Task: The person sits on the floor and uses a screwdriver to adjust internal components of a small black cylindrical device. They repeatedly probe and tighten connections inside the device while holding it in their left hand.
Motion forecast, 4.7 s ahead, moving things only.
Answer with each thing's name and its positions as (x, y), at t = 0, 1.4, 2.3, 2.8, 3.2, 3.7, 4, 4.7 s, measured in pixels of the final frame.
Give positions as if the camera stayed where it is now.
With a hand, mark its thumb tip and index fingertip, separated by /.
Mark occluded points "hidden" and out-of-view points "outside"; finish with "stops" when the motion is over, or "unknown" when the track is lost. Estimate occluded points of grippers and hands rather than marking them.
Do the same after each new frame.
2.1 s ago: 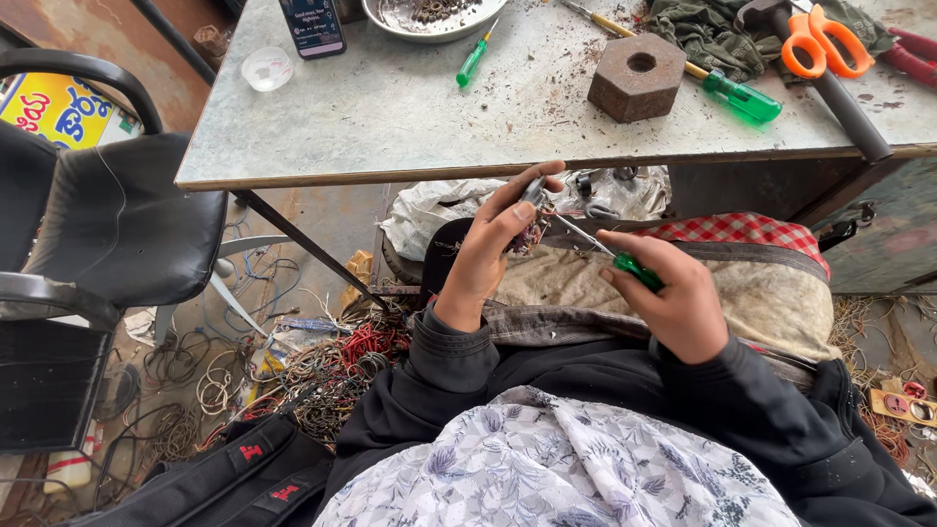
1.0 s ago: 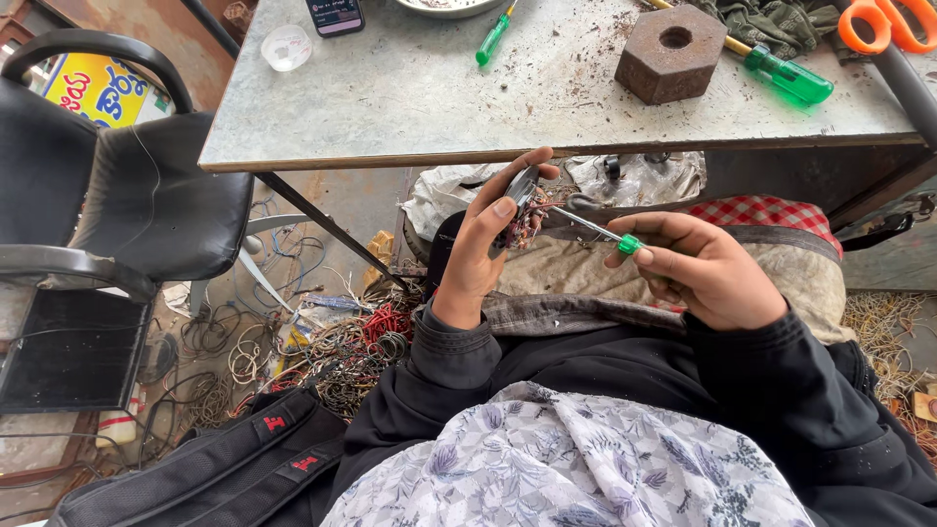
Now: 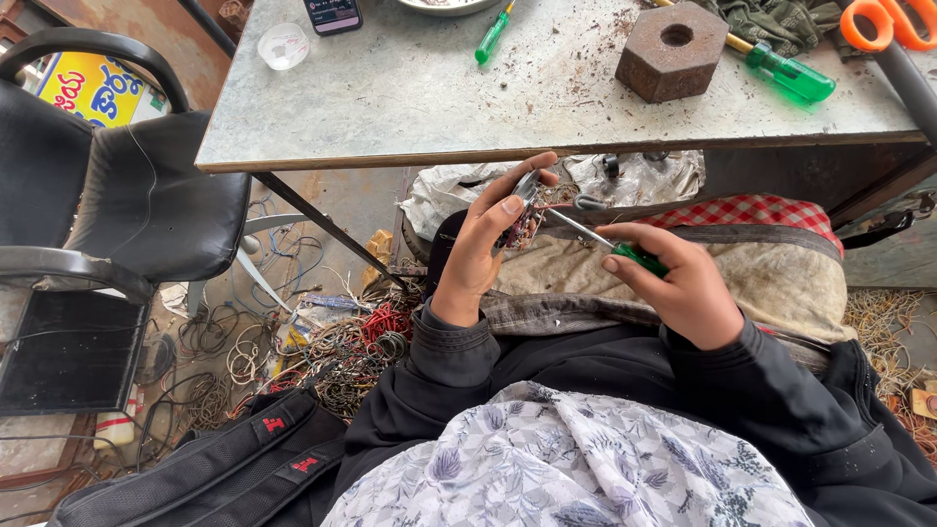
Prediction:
black round device with copper wiring: (521, 211) (526, 212) (529, 209) (530, 208) (528, 208) (530, 210) (539, 211) (476, 199)
green-handled screwdriver with steel shaft: (611, 246) (617, 240) (617, 242) (617, 245) (613, 240) (614, 242) (623, 233) (569, 320)
left hand: (515, 201)/(546, 161) (519, 197)/(549, 161) (522, 194)/(551, 159) (523, 195)/(551, 160) (516, 191)/(547, 157) (522, 195)/(553, 161) (529, 200)/(559, 165) (456, 179)/(485, 134)
right hand: (612, 265)/(605, 235) (613, 247)/(624, 228) (616, 251)/(621, 234) (617, 259)/(621, 243) (612, 256)/(615, 229) (614, 256)/(615, 236) (621, 242)/(626, 225) (568, 346)/(564, 325)

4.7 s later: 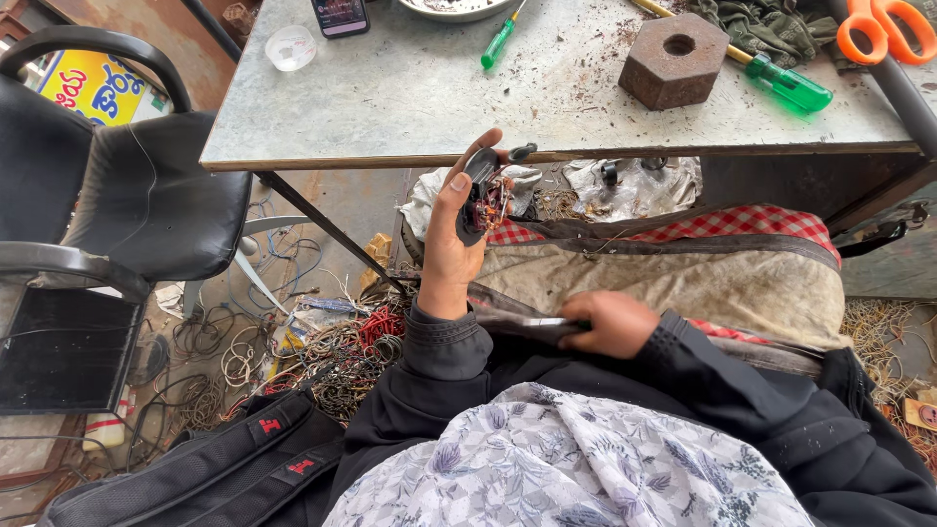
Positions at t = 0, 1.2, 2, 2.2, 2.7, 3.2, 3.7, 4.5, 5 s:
black round device with copper wiring: (482, 198) (498, 206) (547, 203) (554, 203) (573, 204) (559, 197) (562, 196) (552, 196) (537, 201)
green-handled screwdriver with steel shaft: (568, 322) (600, 272) (595, 297) (602, 299) (609, 294) (616, 279) (617, 272) (619, 271) (608, 267)
left hand: (463, 177)/(492, 135) (465, 186)/(517, 142) (515, 183)/(579, 147) (530, 184)/(587, 147) (570, 202)/(601, 169) (562, 199)/(591, 160) (561, 189)/(586, 153) (552, 189)/(574, 148) (534, 190)/(555, 151)
right hand: (567, 347)/(563, 326) (601, 290)/(581, 247) (614, 299)/(581, 300) (623, 294)/(588, 304) (618, 303)/(598, 290) (626, 295)/(613, 265) (625, 289)/(624, 262) (624, 285)/(626, 260) (610, 286)/(618, 260)

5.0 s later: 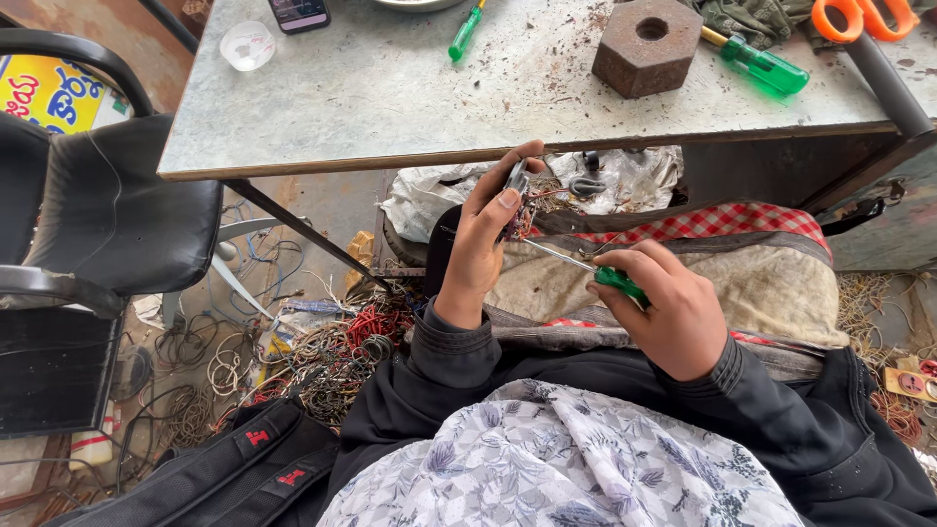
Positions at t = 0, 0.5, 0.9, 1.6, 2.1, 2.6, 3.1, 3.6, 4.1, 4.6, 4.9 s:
black round device with copper wiring: (517, 203) (487, 204) (483, 208) (475, 207) (486, 211) (500, 210) (509, 222) (501, 215) (497, 219) (500, 217) (504, 221)
green-handled screwdriver with steel shaft: (593, 269) (579, 273) (568, 277) (568, 276) (568, 283) (564, 280) (564, 290) (553, 277) (556, 292) stops
left hand: (512, 194)/(533, 151) (454, 184)/(498, 141) (447, 185)/(499, 143) (435, 188)/(489, 144) (457, 193)/(503, 149) (490, 204)/(516, 160) (505, 214)/(536, 178) (511, 203)/(526, 169) (494, 212)/(523, 172) (499, 207)/(522, 170) (501, 217)/(528, 170)
right hand: (596, 289)/(603, 261) (580, 290)/(580, 262) (568, 292)/(564, 267) (573, 289)/(565, 270) (572, 292)/(561, 278) (567, 294)/(556, 268) (573, 288)/(544, 277) (556, 298)/(536, 258) (560, 297)/(529, 275) (567, 302)/(542, 262) (575, 288)/(541, 266)

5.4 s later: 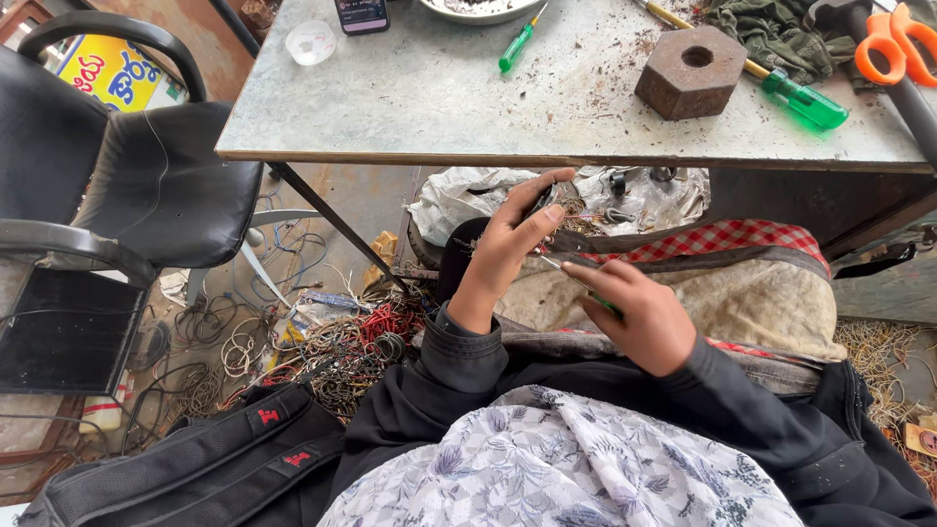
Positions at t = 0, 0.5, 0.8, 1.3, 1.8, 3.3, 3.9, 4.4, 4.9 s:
black round device with copper wiring: (540, 217) (533, 213) (541, 218) (585, 236) (587, 240) (611, 292) (628, 296) (631, 293) (652, 289)
green-handled screwdriver with steel shaft: (586, 285) (605, 278) (621, 268) (609, 279) (607, 289) (692, 252) (726, 266) (739, 276) (771, 271)
left hand: (554, 210)/(568, 176) (538, 205)/(556, 167) (531, 195)/(564, 159) (567, 205)/(614, 186) (570, 204)/(617, 193) (622, 282)/(671, 278) (638, 278)/(693, 290) (631, 267)/(696, 288) (644, 247)/(721, 280)
right hand: (587, 307)/(576, 267) (621, 291)/(591, 268) (600, 285)/(604, 275) (594, 283)/(600, 263) (597, 287)/(596, 267) (727, 228)/(705, 232) (839, 232)/(793, 214) (859, 254)/(816, 250) (779, 265)/(746, 241)

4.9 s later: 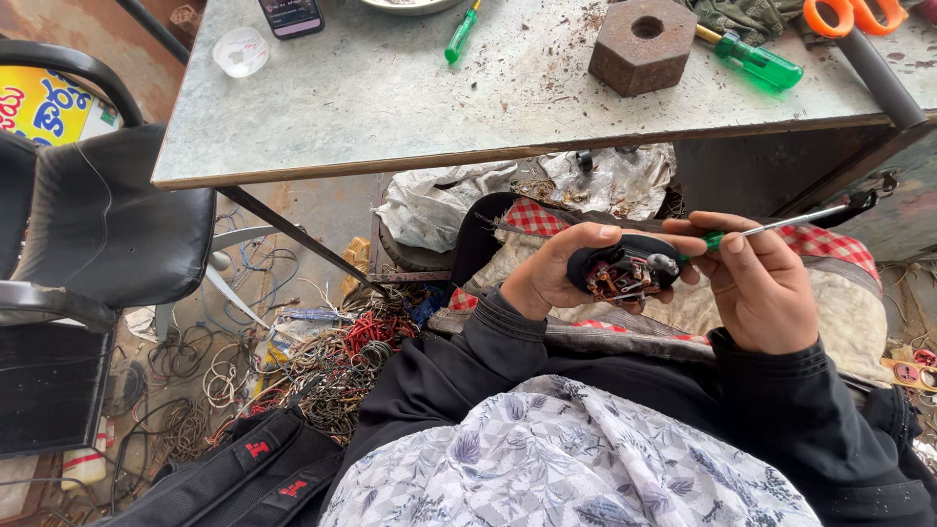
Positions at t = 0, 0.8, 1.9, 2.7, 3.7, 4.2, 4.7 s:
black round device with copper wiring: (622, 269) (530, 189) (545, 207) (538, 195) (520, 205) (488, 203) (489, 206)
green-handled screwdriver with steel shaft: (736, 236) (606, 280) (601, 278) (601, 259) (599, 263) (587, 265) (578, 272)
left hand: (609, 228)/(689, 250) (484, 159)/(554, 124) (547, 190)/(577, 158) (527, 172)/(556, 140) (503, 183)/(540, 149) (445, 178)/(510, 143) (451, 188)/(509, 147)
right hand: (743, 229)/(708, 208) (618, 300)/(597, 263) (609, 295)/(591, 258) (612, 280)/(602, 251) (603, 280)/(605, 256) (591, 280)/(582, 252) (590, 270)/(566, 273)

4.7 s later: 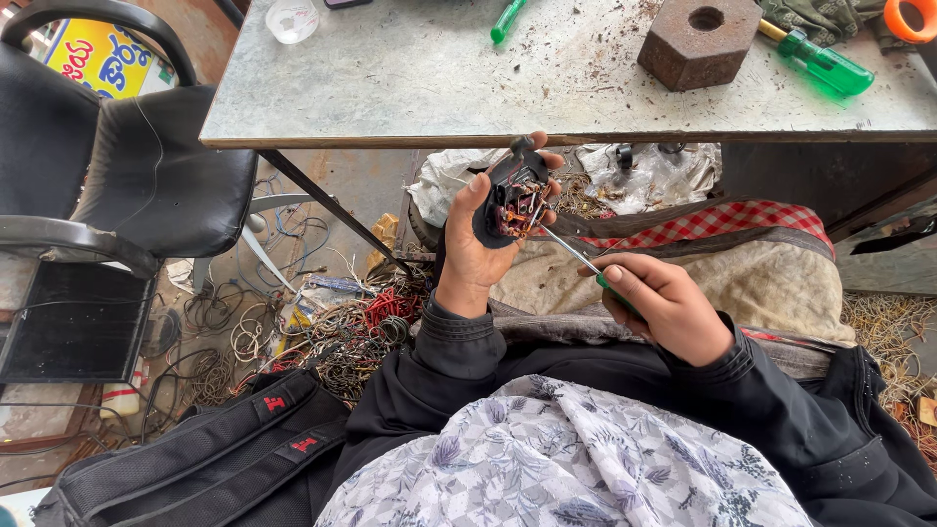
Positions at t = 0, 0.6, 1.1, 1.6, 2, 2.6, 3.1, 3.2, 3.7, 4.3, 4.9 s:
black round device with copper wiring: (512, 199) (523, 204) (534, 211) (519, 212) (542, 211) (531, 205) (527, 202) (525, 202) (549, 204) stops
green-handled screwdriver with steel shaft: (599, 274) (592, 268) (590, 273) (595, 280) (587, 270) (595, 259) (610, 261) (611, 264) (633, 276) (659, 274) (652, 280)
left hand: (475, 178)/(540, 139) (510, 193)/(551, 152) (528, 203)/(566, 164) (503, 202)/(553, 161) (556, 208)/(574, 170) (527, 185)/(559, 155) (517, 176)/(553, 145) (514, 176)/(554, 145) (536, 177)/(585, 147) (526, 162)/(597, 143) (509, 157)/(595, 137)
right hand: (611, 273)/(586, 274) (596, 279)/(594, 259) (587, 288)/(582, 255) (616, 284)/(577, 263) (593, 294)/(569, 247) (608, 276)/(592, 246) (617, 278)/(623, 251) (614, 283)/(628, 257) (633, 288)/(645, 271) (653, 291)/(654, 246) (650, 300)/(647, 253)

